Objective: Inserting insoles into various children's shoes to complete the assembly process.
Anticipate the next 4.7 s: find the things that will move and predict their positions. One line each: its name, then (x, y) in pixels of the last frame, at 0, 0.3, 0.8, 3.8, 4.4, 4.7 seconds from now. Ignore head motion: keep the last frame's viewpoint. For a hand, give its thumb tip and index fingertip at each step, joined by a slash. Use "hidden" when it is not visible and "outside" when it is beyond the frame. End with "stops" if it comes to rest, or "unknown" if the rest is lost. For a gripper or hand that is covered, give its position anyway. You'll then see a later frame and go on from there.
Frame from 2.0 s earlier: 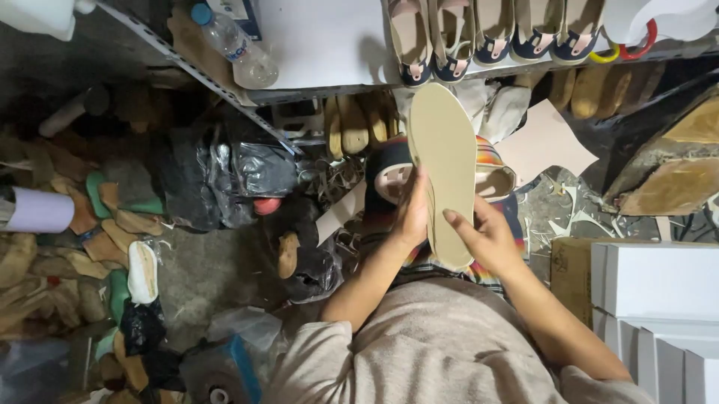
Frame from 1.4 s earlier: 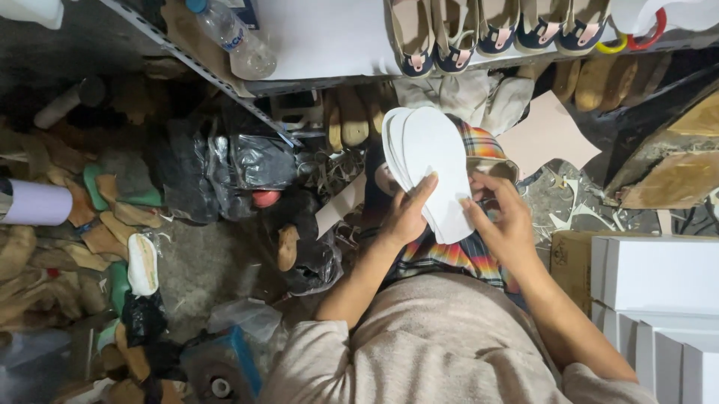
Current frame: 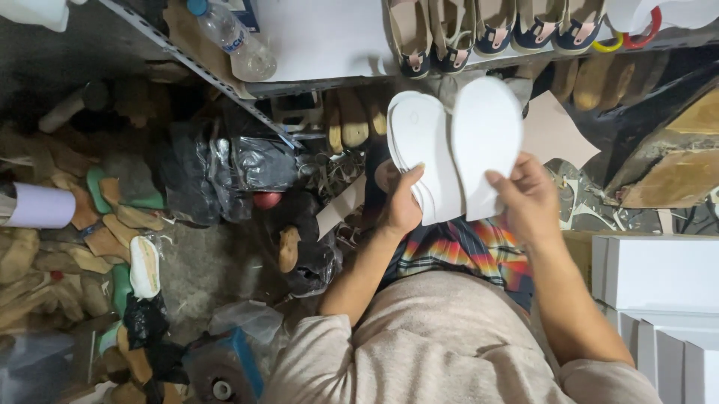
beige insole with white backing: (485, 146) (483, 148) (462, 160) (438, 138) (459, 165) (455, 163)
stack of insoles: (425, 157) (423, 152) (425, 135) hidden hidden hidden
left hand: (425, 163)/(430, 149) (430, 157)/(429, 155) (399, 142)/(426, 125) (418, 155)/(419, 135) (391, 135)/(419, 114) (393, 161)/(393, 145)
right hand: (492, 169)/(498, 159) (470, 187)/(473, 176) (447, 204)/(454, 209) unknown

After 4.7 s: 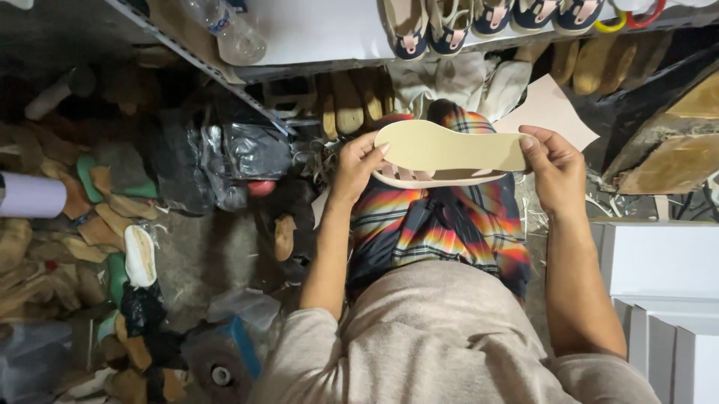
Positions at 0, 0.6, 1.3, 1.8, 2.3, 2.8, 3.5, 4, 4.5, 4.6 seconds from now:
pink and navy children's sandal: (438, 177) (438, 177) (410, 192) (436, 176) (432, 173) (426, 173) (432, 171) (446, 170) stops
beige insole with white backing: (452, 149) (444, 156) (451, 155) (578, 156) (511, 163) (490, 163) (476, 164) (471, 172) stops
left hand: (387, 148)/(387, 132) (372, 151)/(379, 145) (379, 144)/(385, 140) (373, 156)/(372, 139) (375, 166)/(375, 153) (374, 165)/(374, 154) (373, 167)/(373, 155) stops
right hand: (526, 141)/(525, 130) (521, 142)/(517, 137) (433, 187)/(430, 146) (531, 177)/(534, 165) (472, 175)/(476, 185) (449, 186)/(457, 186) (434, 181)/(448, 184) (518, 158)/(521, 136) (503, 154)/(513, 153) (507, 153)/(511, 153)

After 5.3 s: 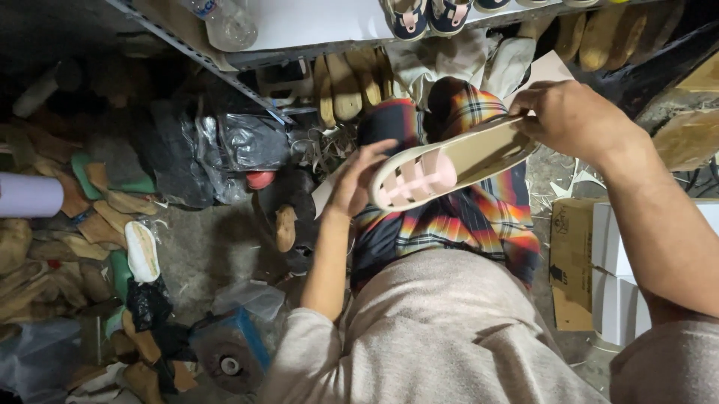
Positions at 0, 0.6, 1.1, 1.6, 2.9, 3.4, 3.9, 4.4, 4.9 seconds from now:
pink and navy children's sandal: (452, 164) (456, 173) (460, 180) (461, 176) (456, 195) (458, 197) (460, 183) stops
beige insole with white backing: (480, 154) (467, 149) (468, 159) (467, 156) (475, 172) (478, 171) (469, 163) (465, 166) (462, 169)
left hand: (364, 155)/(392, 145) (430, 157)/(463, 160) (447, 163)/(459, 173) (444, 157)/(456, 174) (442, 175)/(453, 180) (440, 172)/(449, 178) (446, 165)/(460, 168) (446, 169)/(455, 165) (440, 172)/(452, 175)
right hand: (523, 123)/(518, 112) (512, 146)/(504, 133) (493, 157)/(483, 122) (492, 154)/(489, 153) (490, 207)/(478, 201) (485, 205)/(471, 199) (489, 174)/(477, 142) (483, 156)/(480, 131) (475, 156)/(473, 140)

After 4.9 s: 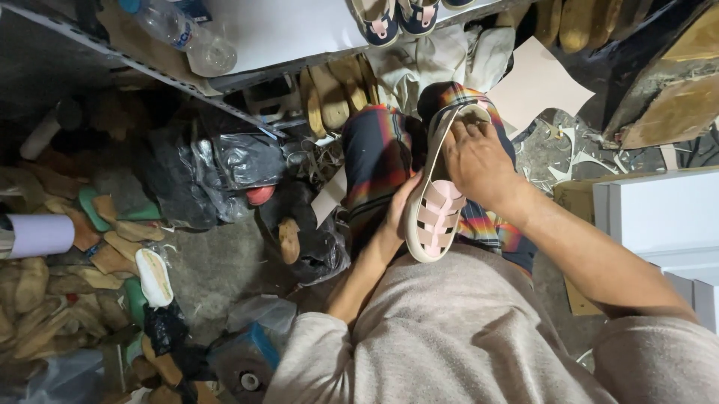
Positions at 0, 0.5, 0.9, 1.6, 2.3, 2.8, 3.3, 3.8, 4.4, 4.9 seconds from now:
pink and navy children's sandal: (445, 182) (440, 177) (444, 183) (441, 179) (440, 174) (444, 174) (456, 175) (463, 171) (469, 177) (455, 165)
beige insole with white backing: (445, 164) (451, 150) (446, 165) (454, 151) (450, 157) (463, 162) hidden hidden hidden (465, 123)
left hand: (423, 169)/(437, 172) (415, 162)/(428, 169) (427, 162)/(444, 177) (422, 161)/(436, 171) (416, 162)/(428, 159) (419, 164)/(434, 154) (432, 170)/(442, 153) (447, 160)/(458, 144) (449, 155)/(462, 153) (423, 161)/(437, 157)
right hand: (455, 150)/(452, 135) (454, 197)/(436, 185) (462, 146)/(456, 131) (445, 196)/(439, 198) (477, 189)/(469, 184) (461, 220)/(460, 211) (468, 201)/(466, 196) (456, 204)/(451, 210) (406, 227)/(417, 225) (418, 180)/(446, 130)

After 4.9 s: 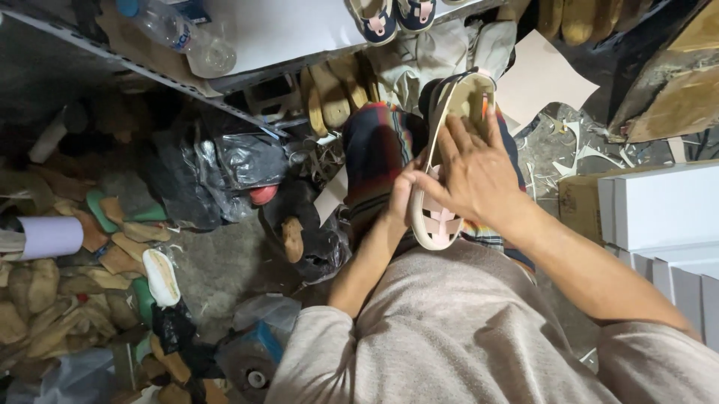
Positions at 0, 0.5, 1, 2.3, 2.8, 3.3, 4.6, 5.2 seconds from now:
pink and navy children's sandal: (452, 160) (450, 164) (437, 176) (443, 182) (446, 185) (439, 181) (449, 180) (445, 177)
beige insole with white backing: (461, 118) hidden hidden hidden hidden (431, 135) (445, 158) (444, 157)
left hand: (420, 157)/(434, 153) (424, 158)/(435, 158) (389, 133)/(403, 121) (358, 154)/(365, 143) (379, 116)/(394, 111) (393, 115)/(412, 115) (414, 118)/(436, 117) (399, 118)/(415, 114)
right hand: (413, 176)/(441, 126) (408, 151)/(431, 112) (405, 168)/(419, 136) (388, 177)/(411, 117) (393, 180)/(419, 123) (418, 176)/(425, 144) (450, 133)/(447, 121) (459, 131)/(451, 111)

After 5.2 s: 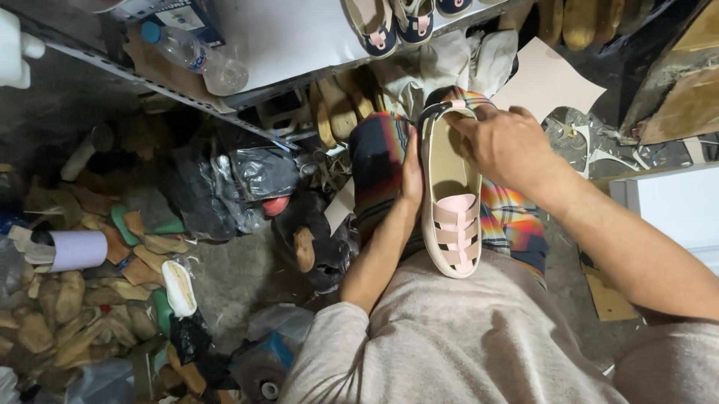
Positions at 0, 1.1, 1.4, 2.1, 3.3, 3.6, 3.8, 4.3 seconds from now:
pink and navy children's sandal: (452, 189) (448, 188) (446, 187) (428, 156) (439, 149) (454, 150) (452, 166) (444, 155)
beige insole with white backing: (449, 168) (445, 168) (444, 167) (413, 137) (412, 152) (425, 164) (434, 187) (448, 165)
left hand: (406, 132)/(421, 127) (403, 133)/(417, 121) (403, 136)/(405, 123) (359, 132)/(375, 108) (349, 165)/(364, 126) (361, 156)/(392, 144) (406, 172)/(425, 157) (416, 144)/(434, 142)
right hand: (462, 144)/(454, 125) (466, 183)/(455, 154) (466, 186)/(456, 164) (483, 168)/(477, 139) (512, 145)/(508, 118) (526, 114)/(513, 91) (506, 98)/(487, 88) (489, 186)/(470, 166)

